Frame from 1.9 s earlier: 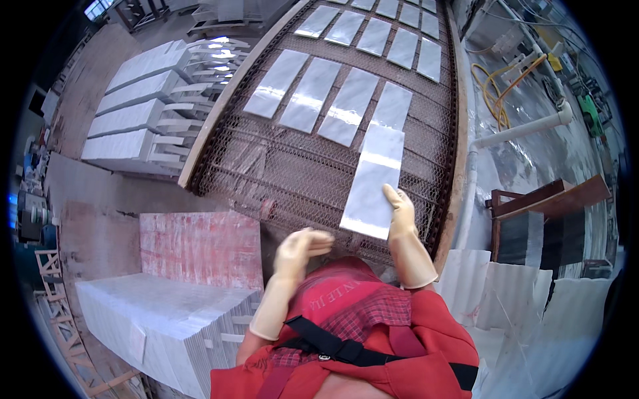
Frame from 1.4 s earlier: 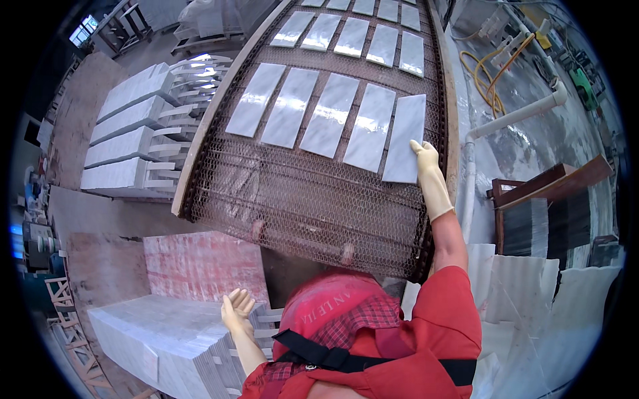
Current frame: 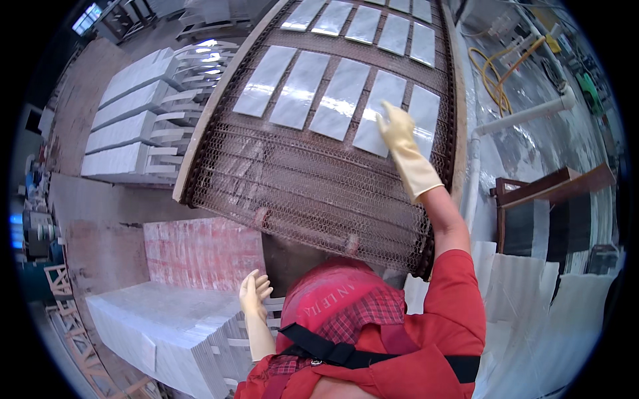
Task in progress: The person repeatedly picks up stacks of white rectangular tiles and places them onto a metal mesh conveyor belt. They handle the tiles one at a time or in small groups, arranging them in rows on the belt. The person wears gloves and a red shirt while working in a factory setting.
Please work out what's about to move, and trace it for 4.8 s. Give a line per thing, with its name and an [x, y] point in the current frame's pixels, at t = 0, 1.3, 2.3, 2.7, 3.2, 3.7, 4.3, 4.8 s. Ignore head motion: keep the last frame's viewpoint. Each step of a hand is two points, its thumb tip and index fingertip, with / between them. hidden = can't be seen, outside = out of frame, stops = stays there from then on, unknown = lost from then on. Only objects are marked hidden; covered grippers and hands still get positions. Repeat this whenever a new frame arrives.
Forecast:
left hand: [249, 275]/[255, 272] [269, 301]/[271, 297] [338, 382]/[344, 377] [391, 379]/[392, 371] outside outside outside outside
right hand: [376, 115]/[384, 102] [308, 146]/[313, 126] [295, 386]/[288, 381] outside outside outside outside [259, 396]/[264, 390]

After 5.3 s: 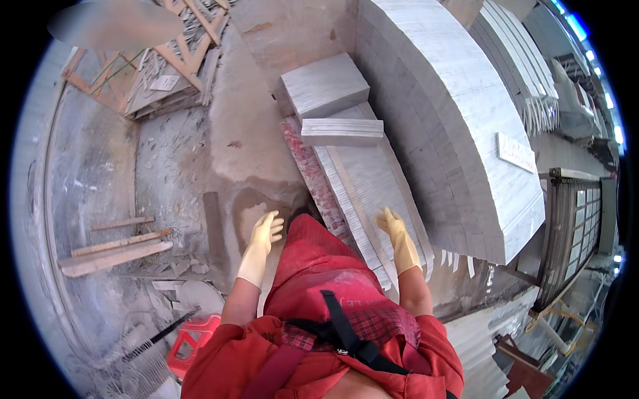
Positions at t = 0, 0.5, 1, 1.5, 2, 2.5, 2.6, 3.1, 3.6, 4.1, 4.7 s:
small stack of white tiles: [342, 131] [342, 131] [347, 126] [335, 151] [314, 209] [329, 330] [333, 342] [381, 374] [431, 372] [495, 344] [538, 290]
left hand: [270, 213]/[275, 213] [299, 140]/[294, 140] [309, 124]/[308, 128] [295, 133]/[295, 147] [299, 151]/[288, 174] [340, 265]/[319, 274] [349, 282]/[328, 289] [399, 323]/[388, 329] [452, 330]/[437, 335] [508, 307]/[489, 313] [540, 262]/[530, 265]
right hand: [385, 207]/[380, 207] [394, 141]/[390, 144] [391, 114]/[378, 115] [380, 143]/[367, 152] [373, 238]/[356, 229] [367, 371]/[364, 353] [367, 380]/[365, 363] outside/[399, 390] [445, 391]/[439, 381] [508, 354]/[502, 347] [549, 298]/[541, 294]

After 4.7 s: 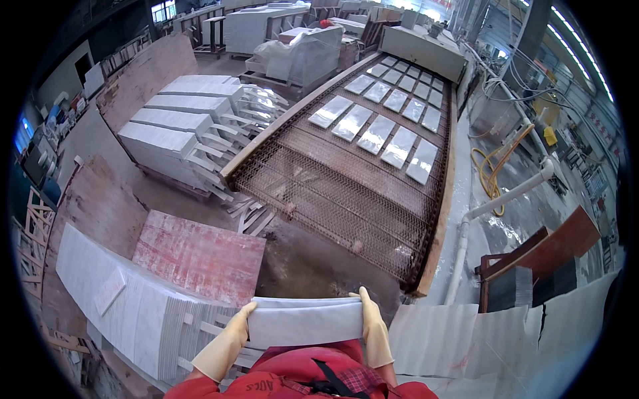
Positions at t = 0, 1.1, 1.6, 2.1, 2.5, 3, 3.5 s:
small stack of white tiles: [305, 321] [319, 234] [318, 231] [323, 230] [322, 231] [316, 235] [312, 248]
white marble tile: hidden hidden hidden hidden hidden [351, 230] [323, 178]
left hand: [255, 303]/[265, 309] [274, 259]/[291, 262] [281, 247]/[299, 253] [287, 247]/[304, 250] [301, 258]/[309, 257] [304, 261]/[306, 259] [302, 262]/[305, 262]
right hand: [363, 288]/[350, 296] [329, 177]/[333, 187] [337, 169]/[338, 166] [355, 224]/[354, 239] [327, 246]/[325, 253] [356, 249]/[352, 254] [329, 192]/[324, 195]

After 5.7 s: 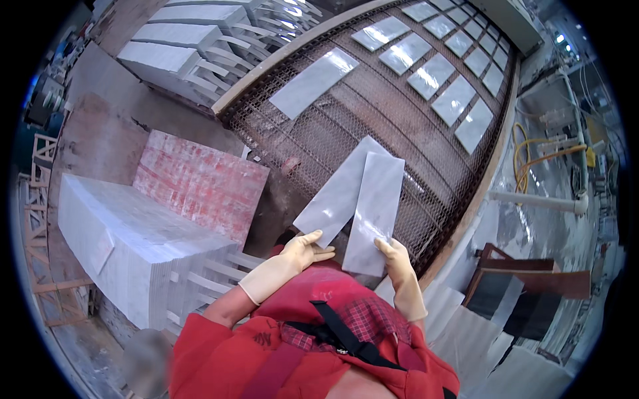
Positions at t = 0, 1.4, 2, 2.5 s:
small stack of white tiles: [337, 195] [345, 198] [353, 188] [325, 201]
white marble tile: [374, 213] [345, 105] stops
left hand: [319, 232]/[323, 231] [326, 232]/[327, 233] [302, 207]/[326, 209] [316, 230]/[322, 223]
right hand: [378, 236]/[371, 234] [348, 117]/[353, 120] [368, 227]/[361, 228] [354, 217]/[348, 219]

